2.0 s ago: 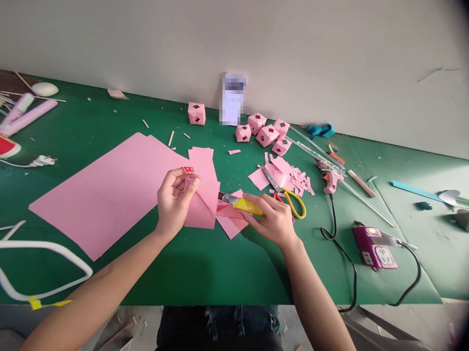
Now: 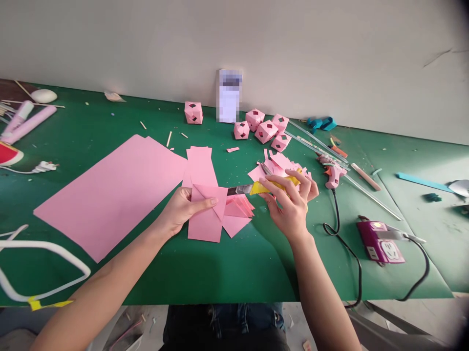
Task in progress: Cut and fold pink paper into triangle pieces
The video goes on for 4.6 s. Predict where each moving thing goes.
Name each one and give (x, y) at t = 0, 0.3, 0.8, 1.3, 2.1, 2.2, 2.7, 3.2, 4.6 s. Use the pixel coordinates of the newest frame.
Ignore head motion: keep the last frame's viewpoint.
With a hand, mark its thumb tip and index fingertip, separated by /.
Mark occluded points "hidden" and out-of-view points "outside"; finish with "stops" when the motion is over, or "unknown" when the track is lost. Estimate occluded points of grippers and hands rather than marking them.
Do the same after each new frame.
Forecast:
pink paper strip: (207, 214) (206, 214) (207, 216) (208, 220) (207, 220) (207, 223) (210, 221) stops
left hand: (220, 201)/(216, 199) (219, 201)/(215, 202) (221, 205)/(215, 208) (223, 208)/(216, 210) (224, 212)/(215, 215) (224, 212)/(213, 218) (225, 211)/(194, 218) (225, 211)/(200, 222) (228, 215)/(225, 214)

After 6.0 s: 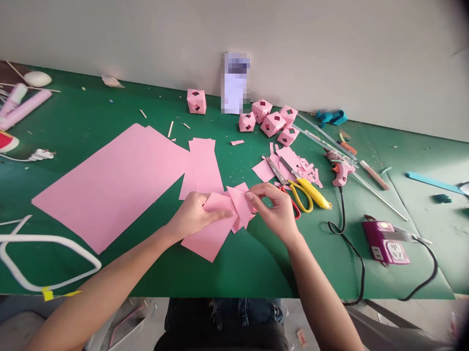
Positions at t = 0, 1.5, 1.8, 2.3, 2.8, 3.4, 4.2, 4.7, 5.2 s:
pink paper strip: (211, 227) (220, 194) (228, 186) (227, 195) (230, 200) (228, 200) (229, 202) stops
left hand: (234, 211)/(228, 212) (206, 170)/(208, 164) (194, 175)/(218, 163) (223, 197)/(219, 169) (230, 205)/(224, 176) (226, 198)/(218, 177) (223, 195)/(215, 177) (222, 191)/(212, 174) (221, 194)/(207, 168)
right hand: (247, 194)/(247, 199) (236, 205)/(229, 206) (240, 201)/(236, 202) (232, 206)/(235, 204) (232, 205)/(237, 196) (230, 204)/(231, 204) (232, 204)/(233, 209) stops

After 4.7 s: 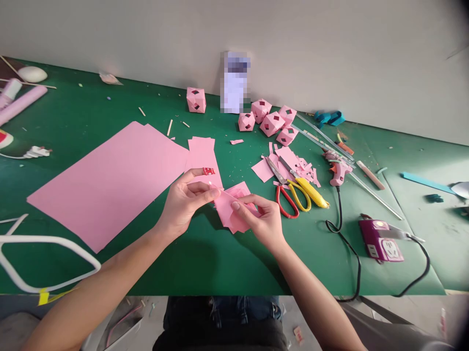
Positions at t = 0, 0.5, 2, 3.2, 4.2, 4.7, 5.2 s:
left hand: (222, 189)/(212, 172) (221, 193)/(207, 167) (215, 186)/(196, 156) (223, 191)/(207, 164) (226, 195)/(208, 166) (231, 202)/(215, 169) (235, 206)/(221, 175)
right hand: (232, 203)/(231, 206) (233, 204)/(232, 207) (236, 204)/(234, 207) (236, 202)/(236, 205) (235, 201)/(236, 203) (238, 201)/(238, 205) (244, 195)/(245, 200)

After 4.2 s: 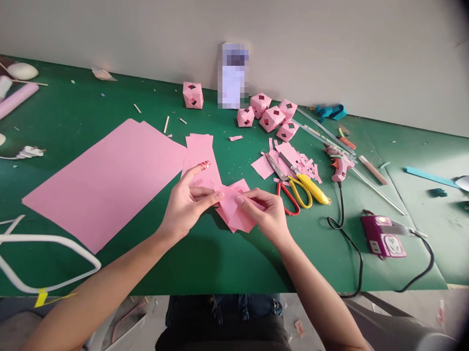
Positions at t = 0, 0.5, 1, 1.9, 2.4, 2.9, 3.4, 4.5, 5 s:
pink paper strip: (232, 202) (231, 202) (235, 201) (238, 195) (245, 210) (241, 211) (239, 212) (236, 221) (234, 225)
left hand: (225, 193)/(207, 163) (230, 200)/(214, 166) (235, 204)/(220, 172) (227, 190)/(210, 170) (236, 209)/(228, 185) (235, 207)/(227, 183) (235, 207)/(226, 184) (236, 208)/(231, 183) (236, 207)/(232, 183)
right hand: (235, 199)/(236, 201) (237, 199)/(238, 203) (244, 193)/(245, 197) (246, 190)/(245, 196) (237, 199)/(239, 204) (234, 200)/(235, 203) (236, 198)/(239, 206) (240, 196)/(241, 206) (244, 194)/(241, 203)

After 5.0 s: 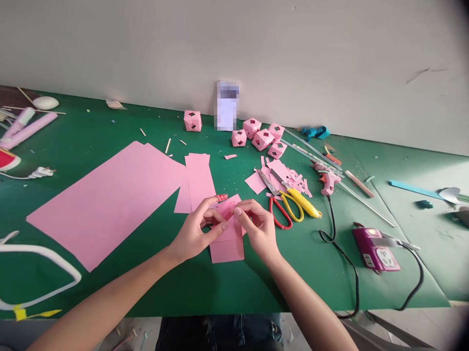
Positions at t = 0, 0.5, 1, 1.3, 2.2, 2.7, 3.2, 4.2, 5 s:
pink paper strip: (227, 239) (241, 229) (237, 223) (232, 228) (227, 213) (228, 216) (225, 217) (223, 224) (224, 222)
left hand: (229, 221)/(226, 199) (227, 222)/(226, 197) (228, 220)/(226, 205) (226, 215)/(225, 208) (220, 212)/(209, 191) (222, 214)/(209, 192) (219, 208)/(201, 182) (223, 213)/(208, 186) (223, 213)/(209, 189)
right hand: (235, 208)/(234, 217) (263, 193)/(257, 201) (255, 197)/(247, 202) (252, 197)/(247, 195) (228, 216)/(229, 207) (225, 219)/(225, 216) (227, 214)/(228, 215) (224, 215)/(224, 217) (228, 213)/(226, 215)

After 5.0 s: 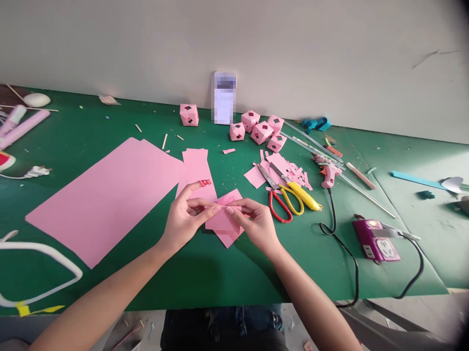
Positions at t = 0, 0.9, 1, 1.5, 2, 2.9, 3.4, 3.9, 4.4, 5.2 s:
pink paper strip: (223, 217) (222, 213) (222, 213) (221, 210) (219, 161) (217, 170) (217, 175) (221, 179) (224, 181) (220, 176)
left hand: (221, 208)/(207, 184) (221, 209)/(212, 190) (222, 210)/(212, 192) (228, 200)/(219, 178) (209, 156)/(201, 134) (215, 161)/(214, 155) (215, 158)/(212, 158) (223, 160)/(218, 158) (229, 160)/(216, 142) (225, 160)/(199, 127)
right hand: (227, 208)/(226, 210) (226, 212)/(226, 214) (226, 213)/(228, 217) (230, 202)/(233, 204) (235, 158)/(238, 165) (230, 166)/(230, 166) (229, 166)/(233, 171) (225, 167)/(226, 169) (230, 169)/(238, 176) (229, 163)/(229, 168)

